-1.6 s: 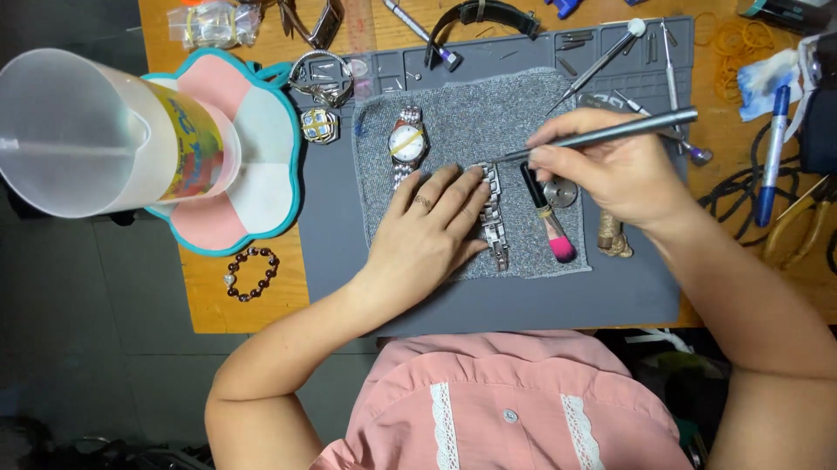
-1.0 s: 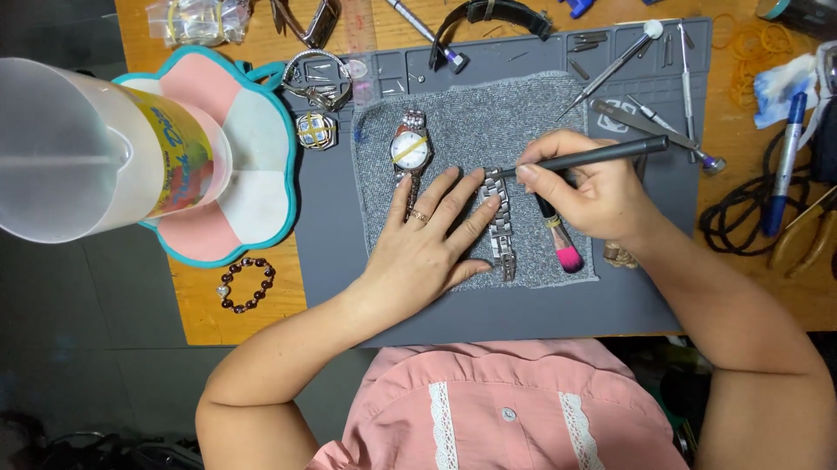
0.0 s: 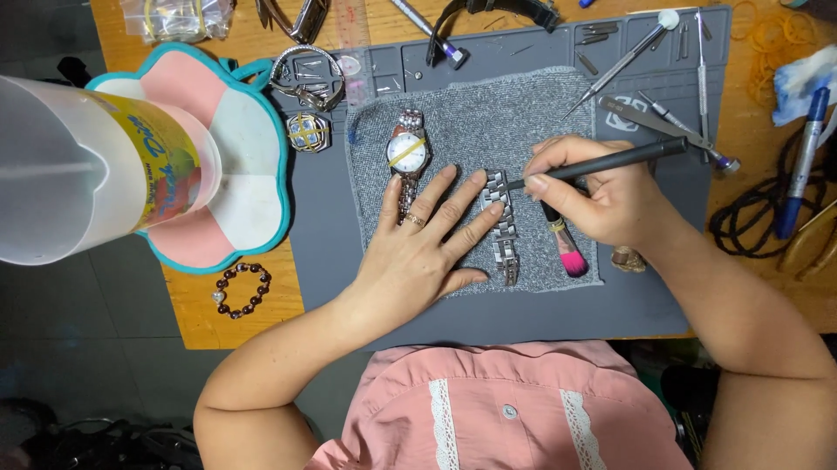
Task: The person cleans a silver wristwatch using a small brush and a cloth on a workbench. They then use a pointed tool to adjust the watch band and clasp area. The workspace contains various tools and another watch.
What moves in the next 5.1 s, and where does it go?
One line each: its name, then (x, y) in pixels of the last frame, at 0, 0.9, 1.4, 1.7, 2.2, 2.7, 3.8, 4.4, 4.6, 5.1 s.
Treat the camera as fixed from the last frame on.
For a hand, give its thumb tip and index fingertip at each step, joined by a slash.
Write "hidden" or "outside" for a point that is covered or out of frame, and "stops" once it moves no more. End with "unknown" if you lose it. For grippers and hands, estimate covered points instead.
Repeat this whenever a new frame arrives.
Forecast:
silver rectangular-face wristwatch: (501, 225) (504, 226) (511, 216) (505, 193) (506, 192) (505, 190) (504, 187) (506, 187) stops
gray pen-shaped precision screwdriver: (599, 164) (609, 168) (653, 135) (636, 149) (618, 179) (604, 163) (623, 166) (776, 78) (778, 99) (748, 102)
small pink-bristled brush: (560, 232) (560, 232) (560, 232) (560, 232) (560, 232) (560, 232) (560, 232) (560, 232) (560, 232) (573, 217)
left hand: (486, 276)/(502, 206) (491, 262)/(508, 215) (495, 205)/(532, 176) (478, 168)/(500, 143) (475, 183)/(502, 155) (476, 225)/(500, 189) (475, 233)/(498, 200) (474, 221)/(501, 200) (474, 226)/(504, 204) (501, 264)/(523, 195)
right hand: (527, 184)/(529, 179) (537, 184)/(536, 184) (582, 153)/(572, 158) (567, 150)/(563, 145) (544, 188)/(546, 193) (541, 169)/(541, 168) (546, 179)/(544, 179) (720, 84)/(736, 127) (736, 110)/(817, 145) (551, 200)/(571, 189)

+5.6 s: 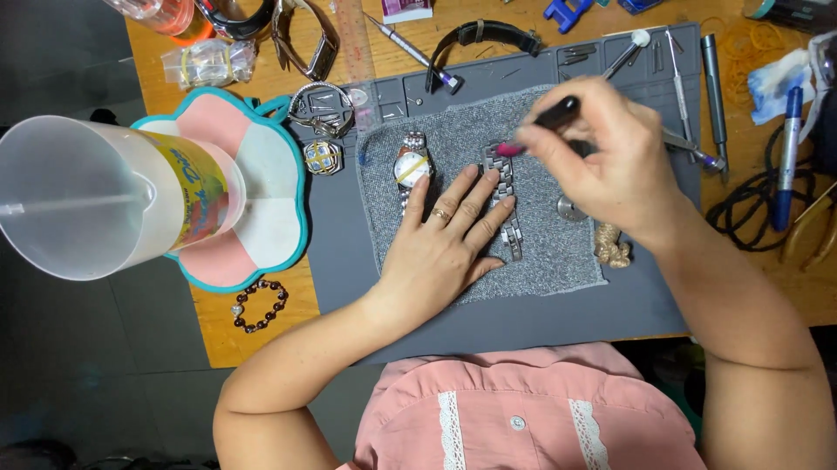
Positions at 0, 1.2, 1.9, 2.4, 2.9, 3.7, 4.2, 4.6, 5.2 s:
small pink-bristled brush: (539, 128) (515, 165) (516, 174) (568, 181) (562, 201) (556, 234) (596, 211) (581, 272) (581, 272)
left hand: (500, 263)/(510, 196) (511, 275)/(518, 234) (508, 293)/(511, 251) (506, 295)/(518, 259) (505, 303)/(526, 265) (501, 299)/(522, 266) (523, 183)/(479, 162) (495, 196)/(482, 154) (500, 180)/(527, 162)
right hand: (523, 120)/(543, 107) (506, 158)/(522, 145) (504, 189)/(514, 180) (546, 196)/(547, 189) (544, 205)/(550, 200) (538, 234)/(547, 237) (565, 148)/(611, 196) (552, 193)/(602, 228) (525, 219)/(520, 203)

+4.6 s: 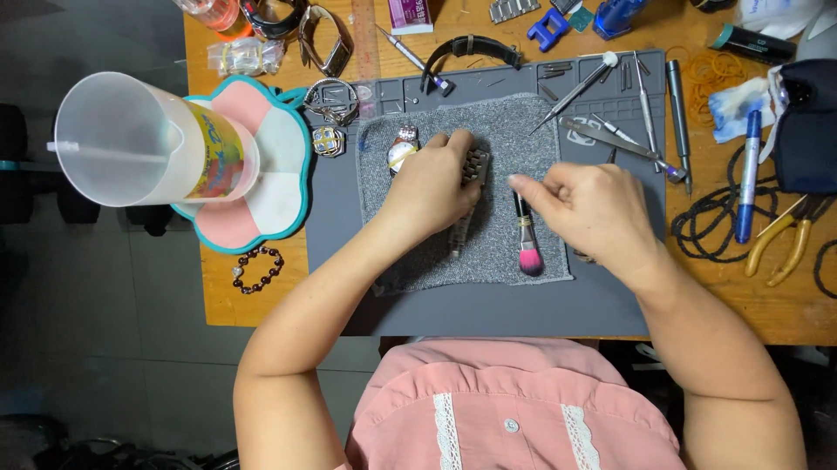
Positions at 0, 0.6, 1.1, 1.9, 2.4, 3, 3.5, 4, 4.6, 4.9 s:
silver rectangular-face wristwatch: (471, 187) (479, 187) (485, 188) (468, 161) (486, 180) (481, 169) (476, 163) (476, 162) (469, 160) (482, 168)
small pink-bristled brush: (526, 226) (526, 226) (526, 226) (528, 205) (545, 171) (522, 233) (516, 232) (502, 228) stops
left hand: (475, 189)/(467, 151) (469, 161)/(490, 146) (472, 158)/(468, 149) (460, 164)/(475, 131) (485, 198)/(505, 156) (468, 187)/(492, 138) (462, 172)/(483, 130) (443, 162)/(465, 132) (456, 171)/(454, 146) (465, 187)/(488, 155)
right hand: (518, 183)/(563, 218) (496, 206)/(494, 193) (488, 211)/(478, 202) (511, 202)/(534, 189) (595, 158)/(593, 147) (520, 221)/(520, 211) (522, 213)/(520, 197) (500, 204)/(508, 198) (487, 196)/(498, 169) (507, 198)/(515, 167)

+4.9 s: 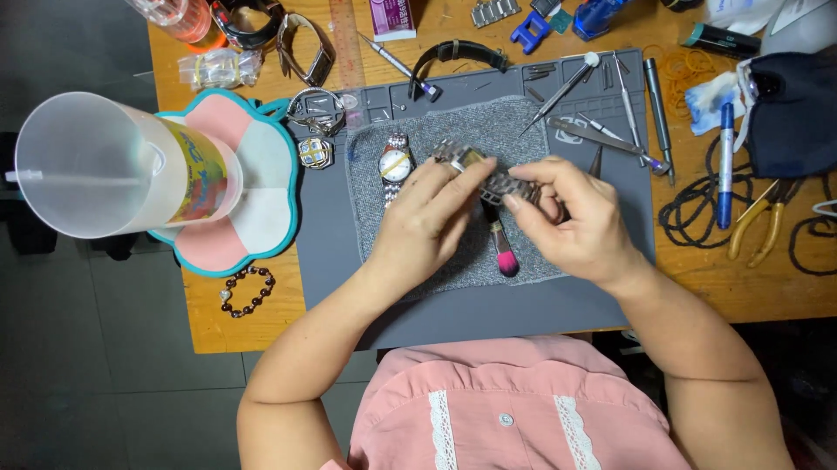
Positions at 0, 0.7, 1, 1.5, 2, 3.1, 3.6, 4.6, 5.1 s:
silver rectangular-face wristwatch: (481, 172) (463, 208) (433, 210) (451, 232) (475, 220) (462, 219) stops
round metal disc: hidden (540, 204) (522, 185) (468, 197) stops
twine-wrapped pointed tool: (595, 171) (595, 171) (595, 171) (595, 171) (614, 189) (412, 176) (412, 178) (413, 167) (414, 171)
left hand: (465, 193)/(488, 160) (460, 188)/(462, 179) (425, 180)/(430, 168) (451, 207)/(451, 200) (466, 203)/(461, 197) (454, 206)/(450, 202) stops
right hand: (506, 201)/(513, 170) (549, 217)/(549, 178) (517, 208)/(517, 177) (551, 194)/(579, 184) (603, 190)/(605, 202) (465, 196)/(477, 173) stops

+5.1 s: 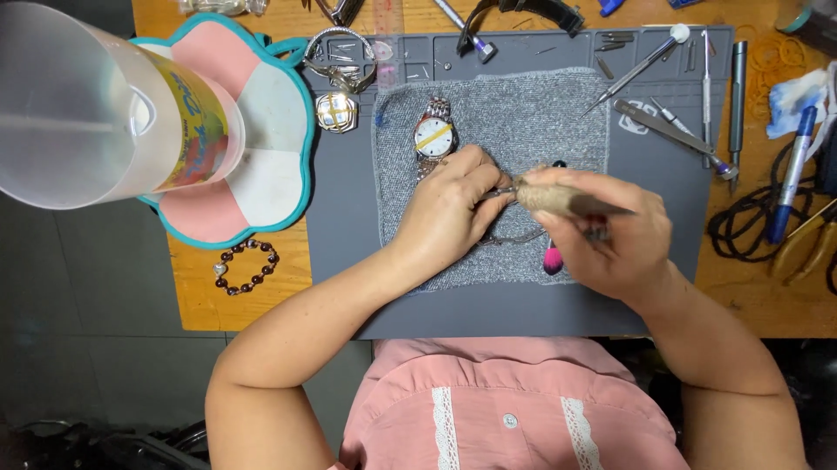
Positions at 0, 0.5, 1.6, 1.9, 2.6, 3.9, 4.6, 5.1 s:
silver rectangular-face wristwatch: (511, 214) (519, 216) (516, 211) (512, 213) (534, 201) (530, 200) (530, 203) (525, 196)
twine-wrapped pointed tool: (565, 200) (607, 130) (626, 154) (568, 195) (589, 170) (609, 152) (647, 97) (619, 121)
left hand: (510, 193)/(506, 187) (514, 192)/(508, 186) (509, 185)/(500, 178) (500, 211)/(516, 176) (523, 178)/(523, 166) (525, 178)/(516, 170) stops
right hand: (535, 199)/(556, 171) (592, 141)/(602, 130) (615, 160)/(608, 138) (551, 206)/(543, 183) (569, 175)/(575, 173) (565, 149)/(599, 123) (606, 104)/(618, 99) (585, 140)/(613, 101)

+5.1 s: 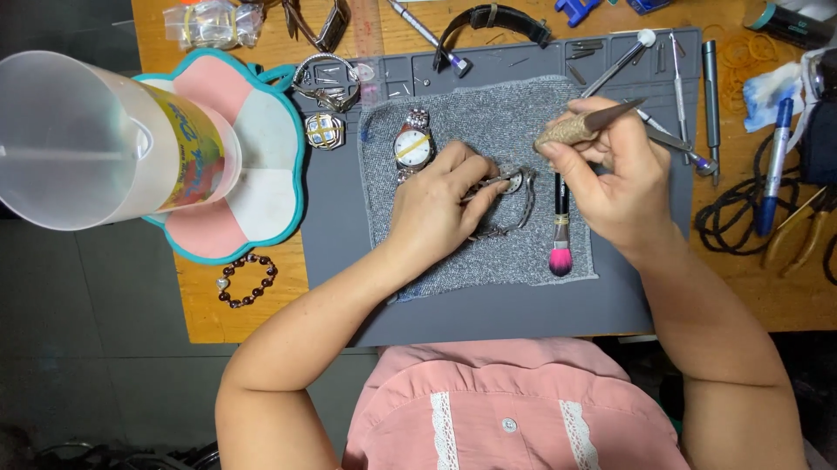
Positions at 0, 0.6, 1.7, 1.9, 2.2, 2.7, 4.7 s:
twine-wrapped pointed tool: (582, 127) (540, 168) (565, 174) (594, 143) (523, 177) (577, 138) hidden
right hand: (552, 146)/(573, 109) (507, 173)/(523, 143) (547, 214)/(550, 201) (549, 168)/(561, 142) (508, 195)/(521, 169) (538, 158)/(551, 129) unknown

